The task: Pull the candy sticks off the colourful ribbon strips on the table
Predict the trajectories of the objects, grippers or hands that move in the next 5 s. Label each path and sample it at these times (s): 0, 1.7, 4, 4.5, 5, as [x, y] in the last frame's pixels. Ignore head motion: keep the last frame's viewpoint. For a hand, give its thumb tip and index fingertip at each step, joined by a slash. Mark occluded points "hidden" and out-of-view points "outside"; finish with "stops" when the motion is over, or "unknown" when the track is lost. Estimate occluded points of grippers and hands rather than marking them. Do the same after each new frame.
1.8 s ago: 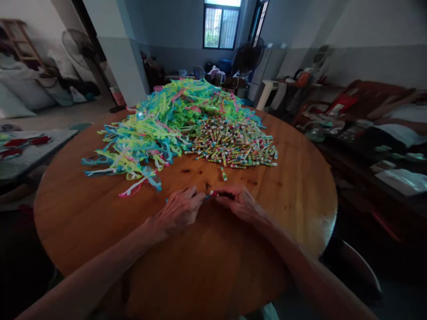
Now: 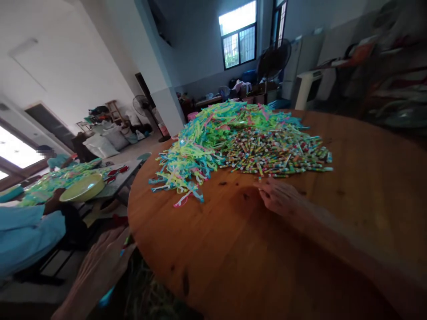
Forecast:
candy stick: [262, 185] [275, 203] hidden hidden hidden
pink and white plastic strip: [182, 199] [182, 199] [182, 199] [200, 204] [220, 209]
candy stick: hidden hidden hidden [269, 185] [252, 199]
left hand: [133, 238]/[133, 227] [243, 204]/[244, 206] unknown
right hand: [265, 191]/[256, 184] [270, 208]/[264, 202] [285, 181]/[282, 183] [274, 188]/[273, 189] [257, 202]/[255, 203]

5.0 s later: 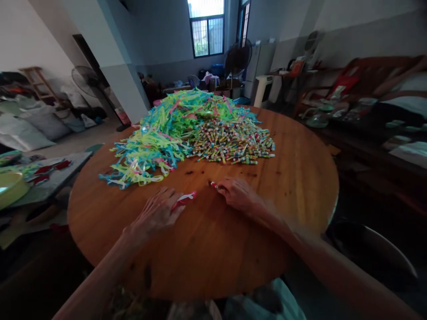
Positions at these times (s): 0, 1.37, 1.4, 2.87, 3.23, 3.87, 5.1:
pink and white plastic strip: [184, 198] [205, 194] [205, 193] [54, 255] hidden hidden hidden
candy stick: [216, 186] [218, 192] [218, 191] [86, 231] hidden hidden hidden
candy stick: hidden hidden hidden hidden [224, 164] [220, 177] [234, 169]
left hand: [184, 205]/[185, 200] [201, 196]/[204, 199] [201, 196]/[205, 199] [65, 255]/[69, 251] unknown
right hand: [220, 188]/[218, 190] [219, 199]/[209, 193] [219, 199]/[210, 193] [225, 165]/[224, 159] [227, 170]/[224, 168] [223, 184]/[222, 183] [233, 170]/[231, 177]

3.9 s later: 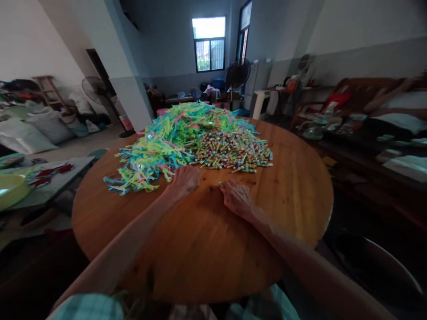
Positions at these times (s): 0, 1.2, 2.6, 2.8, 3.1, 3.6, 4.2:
yellow plastic strip: hidden [203, 199] hidden [211, 192] [206, 197] [210, 198] [211, 197]
candy stick: [221, 185] [234, 177] hidden hidden [218, 192] [220, 194] [220, 195]
left hand: [197, 178]/[195, 180] [204, 186]/[205, 185] unknown
right hand: [224, 191]/[223, 190] [234, 177]/[232, 185] unknown

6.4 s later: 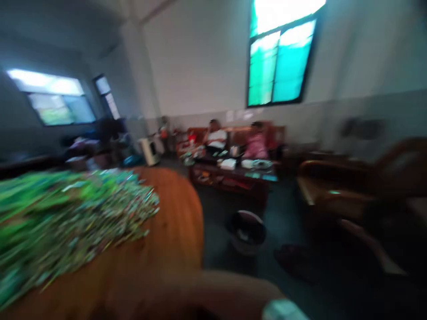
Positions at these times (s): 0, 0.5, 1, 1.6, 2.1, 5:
candy stick: hidden [107, 306] [95, 312] [117, 298] [100, 316] hidden

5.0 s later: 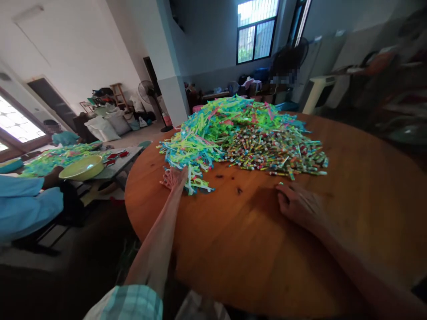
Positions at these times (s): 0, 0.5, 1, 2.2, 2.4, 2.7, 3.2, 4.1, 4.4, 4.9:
blue plastic strip: hidden [179, 186] [226, 203] [266, 202] [265, 203] [264, 204] [269, 207] hidden hidden hidden
candy stick: [281, 185] [278, 187] hidden [285, 207] [284, 206] [283, 207] [289, 211] hidden hidden hidden
yellow and white plastic strip: hidden hidden hidden [221, 198] [221, 198] [221, 198] [221, 198] [221, 198] [221, 198] [228, 194]
candy stick: hidden hidden hidden hidden hidden hidden hidden hidden [291, 175] [282, 197]

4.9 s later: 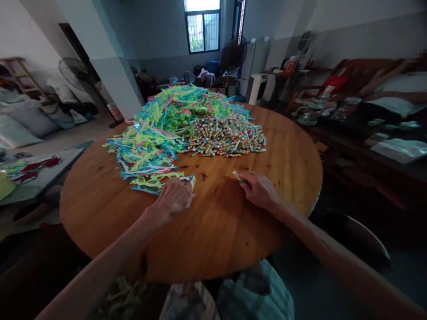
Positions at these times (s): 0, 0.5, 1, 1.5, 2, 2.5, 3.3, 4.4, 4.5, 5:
yellow and white plastic strip: [191, 184] [198, 192] [210, 190] [213, 181] [217, 183] [214, 187] [46, 270] hidden hidden hidden
candy stick: [238, 176] [225, 179] [229, 187] [222, 183] [226, 183] [225, 189] hidden hidden hidden hidden
blue and white plastic strip: [179, 180] [179, 180] [179, 180] [179, 180] [179, 180] [179, 180] [179, 180] [193, 203] [193, 207] [189, 194]
candy stick: hidden hidden hidden hidden hidden hidden [231, 157] [223, 176] stops
left hand: [191, 195]/[187, 193] [181, 200]/[198, 198] [207, 195]/[202, 194] [205, 187]/[207, 188] [212, 188]/[211, 191] [203, 190]/[206, 194] [83, 228]/[84, 219] [176, 198]/[190, 191] [181, 203]/[194, 195] [188, 185]/[187, 183]
right hand: [242, 183]/[238, 179] [229, 183]/[229, 185] [235, 190]/[225, 187] [230, 190]/[225, 188] [227, 188]/[220, 188] [228, 194]/[218, 190] [235, 161]/[234, 160] [221, 178]/[224, 178] [222, 177]/[224, 178] [225, 177]/[226, 179]

